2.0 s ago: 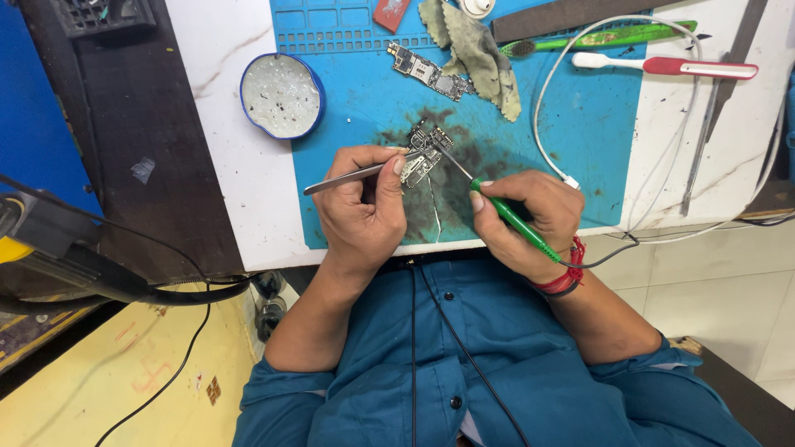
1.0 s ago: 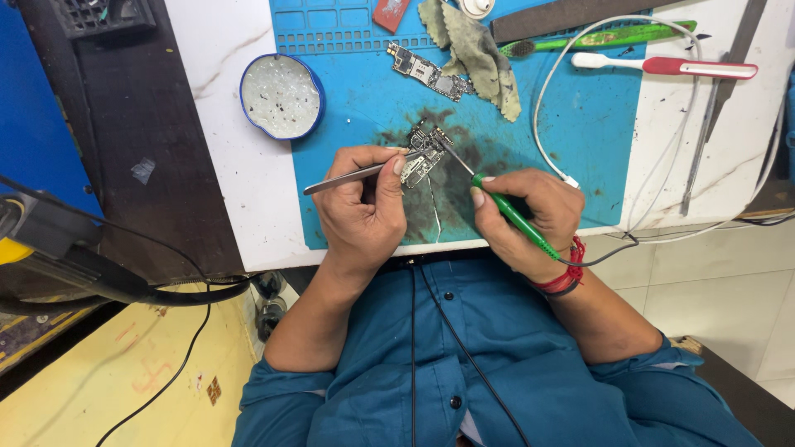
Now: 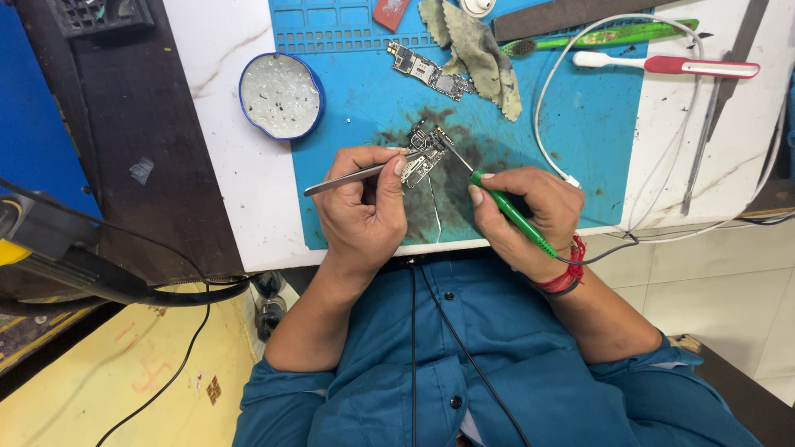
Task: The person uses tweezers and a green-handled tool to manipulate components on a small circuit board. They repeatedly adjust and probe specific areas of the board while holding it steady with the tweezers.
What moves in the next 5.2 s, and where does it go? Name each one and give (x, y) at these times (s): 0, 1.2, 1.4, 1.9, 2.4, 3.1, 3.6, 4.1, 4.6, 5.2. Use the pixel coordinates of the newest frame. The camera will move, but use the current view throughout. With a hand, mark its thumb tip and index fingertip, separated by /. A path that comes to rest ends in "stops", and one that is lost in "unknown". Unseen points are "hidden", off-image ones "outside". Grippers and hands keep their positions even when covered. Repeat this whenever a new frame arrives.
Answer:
metal tweezers: (363, 173) (362, 173) (362, 173) (362, 172) (362, 172) (363, 173) (362, 173) (354, 176) (349, 217) (334, 221)
green-handled soldering iron: (498, 199) (496, 200) (497, 200) (496, 202) (495, 202) (495, 202) (495, 203) (505, 200) (517, 201) (466, 155)
left hand: (399, 156)/(393, 154) (398, 157)/(392, 154) (399, 156)/(394, 155) (399, 156)/(394, 155) (398, 156)/(393, 154) (399, 155)/(393, 154) (399, 156)/(394, 155) (391, 157)/(383, 155) (383, 202)/(366, 190) (366, 203)/(346, 189)
right hand: (477, 188)/(487, 181) (476, 190)/(485, 182) (476, 188)/(486, 181) (475, 192)/(484, 183) (475, 192)/(484, 183) (475, 192)/(484, 184) (474, 193)/(482, 183) (484, 189)/(495, 182) (489, 191)/(493, 174) (436, 184)/(442, 142)

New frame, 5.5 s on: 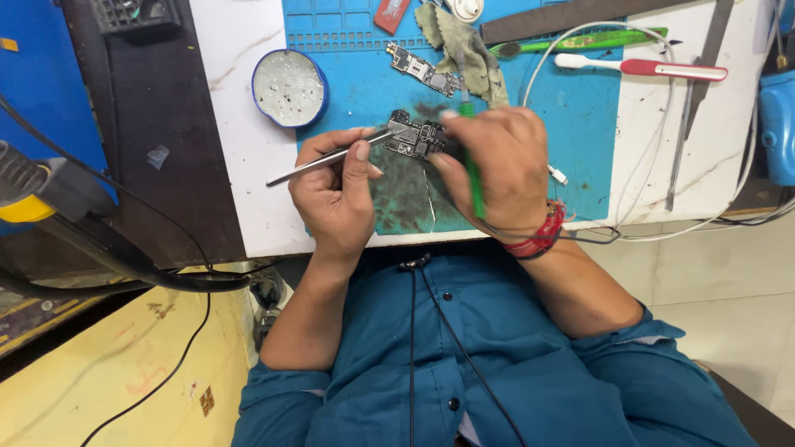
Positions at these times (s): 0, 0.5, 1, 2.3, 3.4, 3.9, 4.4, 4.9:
green-handled soldering iron: (470, 142) (495, 189) (487, 186) stops
left hand: (364, 146)/(356, 135) (373, 143)/(372, 138) stops
right hand: (442, 161)/(456, 115) (478, 182)/(487, 173) (468, 179)/(476, 174) stops

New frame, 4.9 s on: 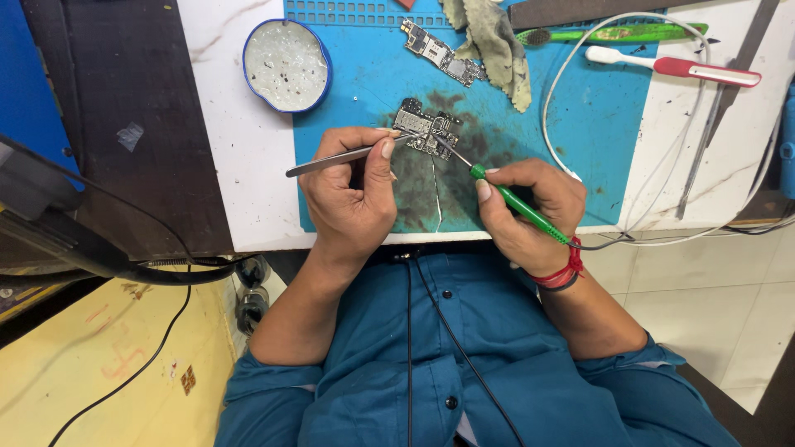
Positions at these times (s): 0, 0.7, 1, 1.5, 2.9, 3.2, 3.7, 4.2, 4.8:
metal tweezers: (352, 155) (351, 155) (351, 155) (352, 156) (333, 155) (332, 156) (333, 156) (346, 173) (350, 172)
green-handled soldering iron: (503, 191) (502, 192) (502, 191) (502, 192) (475, 159) (475, 151) (499, 155) (500, 198) (497, 195)
left hand: (387, 139)/(384, 135) (388, 139)/(383, 135) (387, 139)/(384, 137) (388, 140)/(384, 136) (363, 143)/(350, 134) (364, 143)/(349, 134) (370, 145)/(358, 133) (379, 159)/(372, 153) (383, 156)/(375, 153)
right hand: (484, 182)/(494, 178) (484, 182)/(494, 178) (484, 182)/(494, 179) (484, 182)/(493, 179) (439, 175)/(454, 146) (448, 174)/(456, 136) (475, 178)/(500, 134) (479, 188)/(490, 182) (477, 187)/(487, 183)

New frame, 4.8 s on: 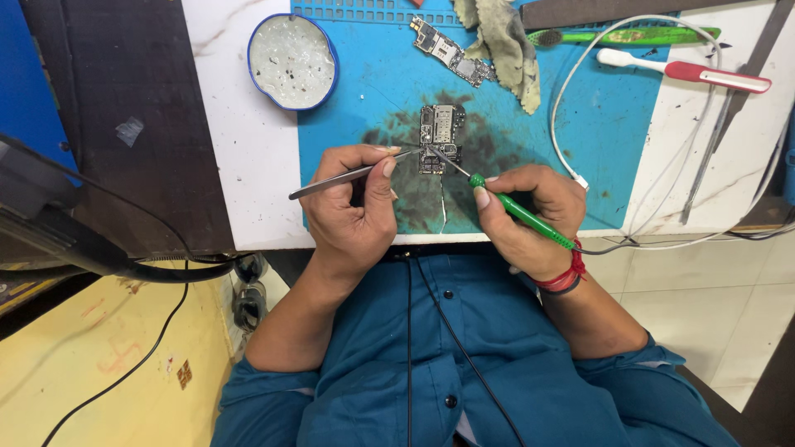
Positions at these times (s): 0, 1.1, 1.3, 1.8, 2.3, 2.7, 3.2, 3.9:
green-handled soldering iron: (503, 199) (503, 202) (503, 203) (505, 200) (505, 200) (504, 201) (511, 195) (472, 156)
small black circuit board: (440, 139) (440, 139) (440, 139) (440, 139) (440, 139) (440, 139) (440, 139) (422, 141)
right hand: (482, 191)/(493, 186) (484, 195)/(493, 190) (485, 195)/(494, 190) (486, 190)/(495, 187) (485, 189)/(495, 186) (485, 190)/(495, 187) (495, 186)/(500, 177) (442, 182)/(449, 137)

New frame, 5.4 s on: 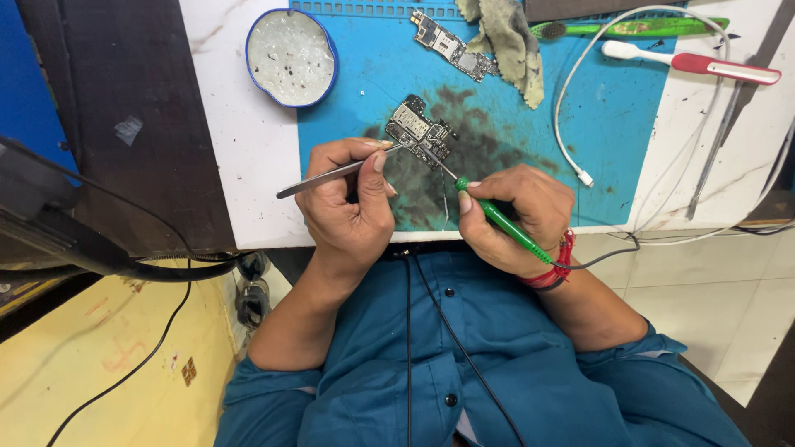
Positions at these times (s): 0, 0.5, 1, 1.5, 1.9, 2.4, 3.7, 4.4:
green-handled soldering iron: (484, 205) (484, 206) (483, 206) (483, 206) (493, 207) (493, 205) (500, 204) (471, 154)
right hand: (467, 194)/(479, 188) (465, 194)/(478, 188) (466, 195)/(478, 189) (467, 195)/(480, 188) (472, 193)/(486, 189) (475, 192)/(487, 188) (484, 189)/(493, 183) (449, 176)/(452, 132)

